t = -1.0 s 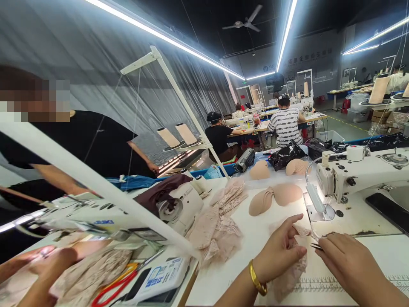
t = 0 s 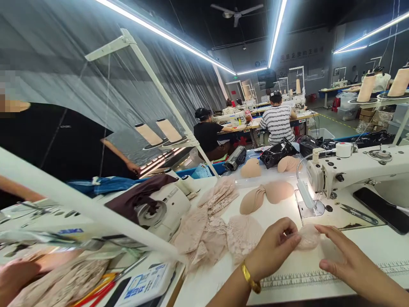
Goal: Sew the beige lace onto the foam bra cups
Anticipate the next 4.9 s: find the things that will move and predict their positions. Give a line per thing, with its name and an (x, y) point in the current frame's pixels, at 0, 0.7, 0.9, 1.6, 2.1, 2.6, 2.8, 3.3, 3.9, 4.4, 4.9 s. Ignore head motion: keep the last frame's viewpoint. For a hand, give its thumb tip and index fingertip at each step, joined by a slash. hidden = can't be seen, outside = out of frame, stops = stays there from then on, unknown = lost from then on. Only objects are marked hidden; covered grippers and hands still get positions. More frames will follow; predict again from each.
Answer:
beige lace piece: (305, 238) (305, 278) (304, 282) (298, 257) (297, 258) (300, 281) (301, 232) (302, 225) (305, 228) stops
beige foam bra cup: (278, 191) (278, 191) (278, 191) (278, 191) (279, 191) (292, 257) (293, 229) (300, 221) hidden hidden hidden
left hand: (301, 237)/(297, 241) (299, 248)/(288, 247) (300, 254)/(287, 254) (260, 199)/(256, 197) (269, 202)/(270, 208) (305, 252)/(306, 232) (293, 225)/(289, 226) (287, 226)/(291, 225) (296, 229)/(298, 233) (300, 222)/(300, 229) (303, 224)/(306, 226)
right hand: (318, 256)/(313, 228) (311, 245)/(307, 245) (307, 250)/(309, 256) (306, 229)/(307, 237) (311, 220)/(307, 231) (311, 239)/(304, 233) (318, 230)/(306, 225) (313, 233)/(311, 240) (321, 224)/(312, 231) (325, 227)/(313, 231) (324, 228)/(313, 233)

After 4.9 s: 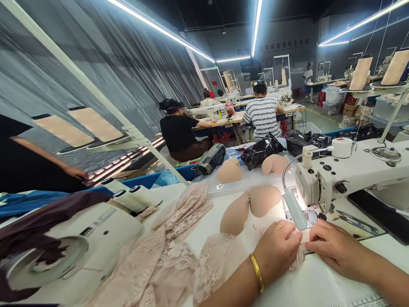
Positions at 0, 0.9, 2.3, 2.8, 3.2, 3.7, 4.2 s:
beige lace piece: (299, 249) (302, 243) (302, 237) (279, 274) (295, 287) (292, 287) (300, 297)
beige foam bra cup: hidden hidden hidden (303, 280) (315, 294) stops
left hand: (295, 242)/(298, 244) (297, 238)/(302, 239) (290, 228)/(297, 226) (280, 295)/(284, 270) (287, 289)/(301, 273) (293, 286)/(299, 275) (295, 283)/(303, 272)
right hand: (320, 246)/(307, 253) (318, 239)/(306, 241) (312, 233)/(305, 226) outside/(305, 263) outside/(320, 267) (329, 304)/(319, 260) (329, 297)/(321, 258)

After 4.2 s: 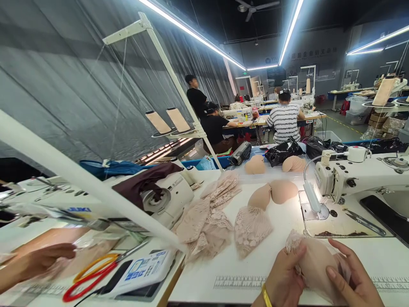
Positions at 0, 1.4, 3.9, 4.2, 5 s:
beige lace piece: (307, 258) (325, 242) (326, 225) (319, 220) (321, 221)
beige foam bra cup: (320, 269) (322, 227) hidden hidden (321, 225)
left hand: (305, 242)/(311, 242) (313, 243)/(309, 242) (315, 221)/(319, 223) (318, 230)/(326, 214) (304, 222)/(310, 221)
right hand: (330, 264)/(327, 241) (328, 218)/(320, 218) (336, 216)/(329, 216) (330, 226)/(320, 213) (337, 223)/(319, 213)

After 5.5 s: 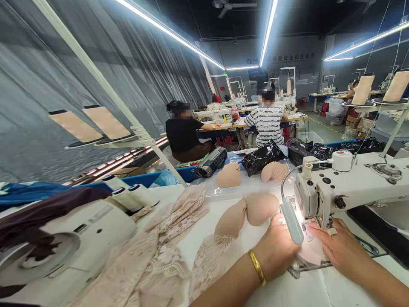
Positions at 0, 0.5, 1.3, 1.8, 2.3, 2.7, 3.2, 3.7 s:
beige lace piece: (310, 246) (309, 246) (310, 245) (308, 241) (298, 236) (286, 218) hidden hidden
beige lace piece: (214, 263) (214, 263) (214, 263) (214, 263) (214, 263) (214, 263) (225, 286) outside
right hand: (327, 242)/(307, 230) (325, 240)/(310, 233) (326, 235)/(327, 250) (327, 254)/(316, 260) (324, 244)/(308, 243) (322, 244)/(309, 240) (316, 264)/(303, 254) outside

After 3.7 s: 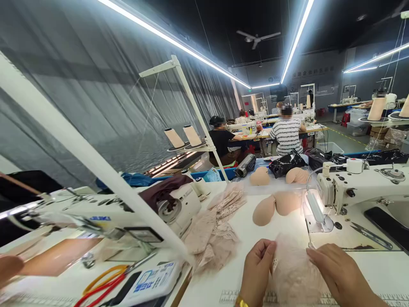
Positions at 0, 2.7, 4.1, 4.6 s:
beige lace piece: (295, 273) (291, 217) (289, 213) (289, 210)
left hand: (273, 239)/(274, 255) (310, 230)/(309, 237) (318, 232)/(317, 229) (316, 227)/(318, 225)
right hand: (318, 263)/(307, 257) (323, 236)/(320, 237) (335, 232)/(325, 234) (337, 234)/(325, 236)

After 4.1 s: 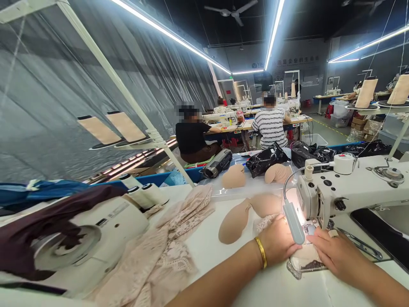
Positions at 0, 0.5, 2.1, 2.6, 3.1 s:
beige lace piece: (267, 225) (267, 221) outside (291, 301) (299, 281)
left hand: (302, 246)/(301, 242) (300, 240)/(302, 236) outside/(282, 285) (281, 294)/(289, 291) outside

